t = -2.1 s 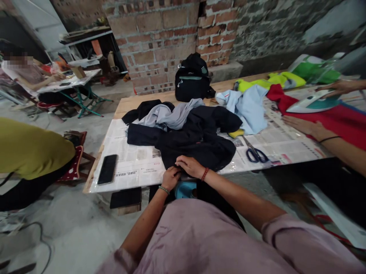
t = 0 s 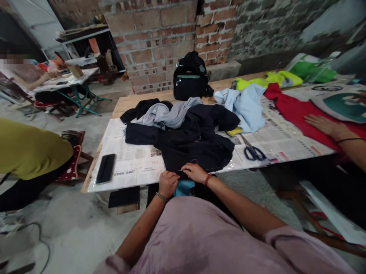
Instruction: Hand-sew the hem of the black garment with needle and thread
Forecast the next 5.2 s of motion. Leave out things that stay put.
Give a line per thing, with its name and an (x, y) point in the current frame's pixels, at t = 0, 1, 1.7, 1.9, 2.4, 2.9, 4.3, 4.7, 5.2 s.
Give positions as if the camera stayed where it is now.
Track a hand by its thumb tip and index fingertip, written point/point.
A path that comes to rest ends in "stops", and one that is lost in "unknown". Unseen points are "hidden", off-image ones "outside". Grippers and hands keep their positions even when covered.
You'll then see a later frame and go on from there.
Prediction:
left hand: (177, 179)/(180, 177) (177, 178)/(180, 177) (176, 176)/(179, 175) (176, 176)/(179, 175) (174, 174)/(178, 173) (175, 175)/(179, 174) (175, 170)/(177, 173) (172, 168)/(174, 172) (172, 167)/(173, 173)
right hand: (184, 170)/(180, 172) (186, 174)/(184, 176) (187, 173)/(184, 176) (186, 173)/(184, 176) (182, 171)/(179, 174) (178, 168)/(177, 167) (178, 175)/(176, 173) (180, 175)/(173, 170) (178, 173)/(175, 171)

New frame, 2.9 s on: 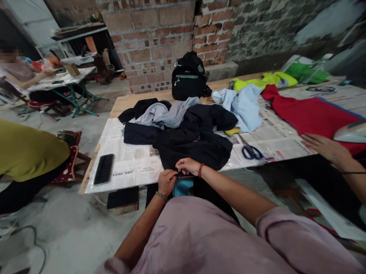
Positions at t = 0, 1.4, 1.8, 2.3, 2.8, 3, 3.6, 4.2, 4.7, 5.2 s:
sewing needle with light thread: (177, 171) hidden hidden hidden hidden hidden (176, 170) (176, 150) (175, 171) (192, 161)
left hand: (175, 175)/(178, 173) (174, 170)/(176, 173) (171, 167)/(173, 172) (171, 167)/(173, 172) (172, 170)/(174, 173) stops
right hand: (178, 168)/(177, 167) (178, 175)/(176, 172) (179, 175)/(173, 170) (177, 173)/(175, 171) (177, 167)/(176, 170) (175, 168)/(172, 170) (177, 164)/(175, 165) (178, 152)/(178, 150) (182, 165)/(175, 168) (194, 158)/(190, 156)

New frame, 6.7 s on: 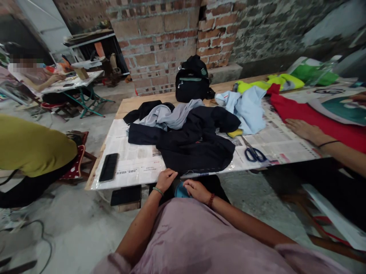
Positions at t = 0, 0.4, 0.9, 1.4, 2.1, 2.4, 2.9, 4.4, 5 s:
sewing needle with light thread: (181, 181) (181, 177) (180, 177) (179, 176) (183, 180) (188, 169) hidden (180, 167) (179, 168)
right hand: (185, 185)/(183, 188) (184, 181)/(181, 182) (182, 180)/(181, 182) (181, 179)/(180, 181) (185, 186)/(182, 184) (190, 170)/(188, 171) (180, 173)/(178, 174) (181, 160)/(182, 161) (182, 167)/(179, 169)

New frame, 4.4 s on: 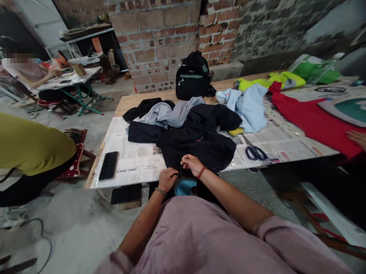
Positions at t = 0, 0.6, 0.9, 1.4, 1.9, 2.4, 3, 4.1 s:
sewing needle with light thread: (181, 165) (180, 167) (186, 160) (192, 162) (196, 156) (183, 172) hidden hidden
right hand: (182, 159)/(183, 159) (183, 165)/(180, 168) (190, 156)/(185, 158) (194, 157)/(193, 157) (199, 150)/(196, 150) (185, 171)/(182, 173) (185, 173)/(182, 175) (181, 169)/(177, 170)

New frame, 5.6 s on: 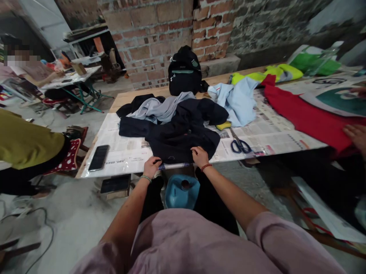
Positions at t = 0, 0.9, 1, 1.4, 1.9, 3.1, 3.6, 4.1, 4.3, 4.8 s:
sewing needle with light thread: (191, 151) (169, 167) (166, 168) (165, 165) (172, 160) (170, 161) (170, 159) (171, 158) (172, 153) (176, 150)
left hand: (161, 161)/(161, 160) (160, 163)/(162, 162) (161, 163)/(162, 162) (160, 163)/(162, 163) (160, 166)/(163, 165) (158, 170)/(164, 170) (159, 170)/(164, 170) (160, 168)/(164, 168) (160, 164)/(162, 162) (160, 167)/(162, 165)
right hand: (194, 151)/(190, 150) (173, 170)/(171, 171) (170, 169)/(168, 169) (166, 168)/(165, 163) (176, 161)/(173, 159) (172, 163)/(171, 163) (173, 157)/(172, 158) (173, 154)/(174, 153) (174, 150)/(175, 147) (179, 148)/(178, 146)

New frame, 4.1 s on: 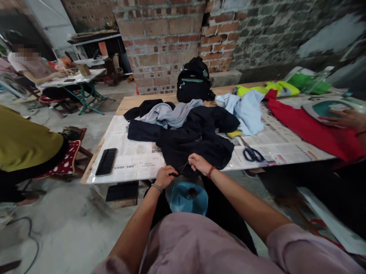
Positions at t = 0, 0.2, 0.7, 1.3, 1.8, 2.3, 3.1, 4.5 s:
sewing needle with light thread: (187, 164) (187, 158) (193, 156) (177, 170) (176, 169) (176, 167) (176, 166) (187, 186)
left hand: (174, 175)/(179, 174) (175, 170)/(177, 168) (175, 173)/(177, 171) (174, 169)/(177, 167) (175, 169)/(177, 168) (174, 167)/(176, 168) (174, 168)/(175, 166) (175, 172)/(177, 170)
right hand: (189, 160)/(190, 159) (190, 155)/(190, 152) (195, 153)/(195, 151) (181, 176)/(178, 169) (179, 170)/(176, 168) (178, 168)/(175, 168) (179, 164)/(176, 165) (193, 180)/(190, 180)

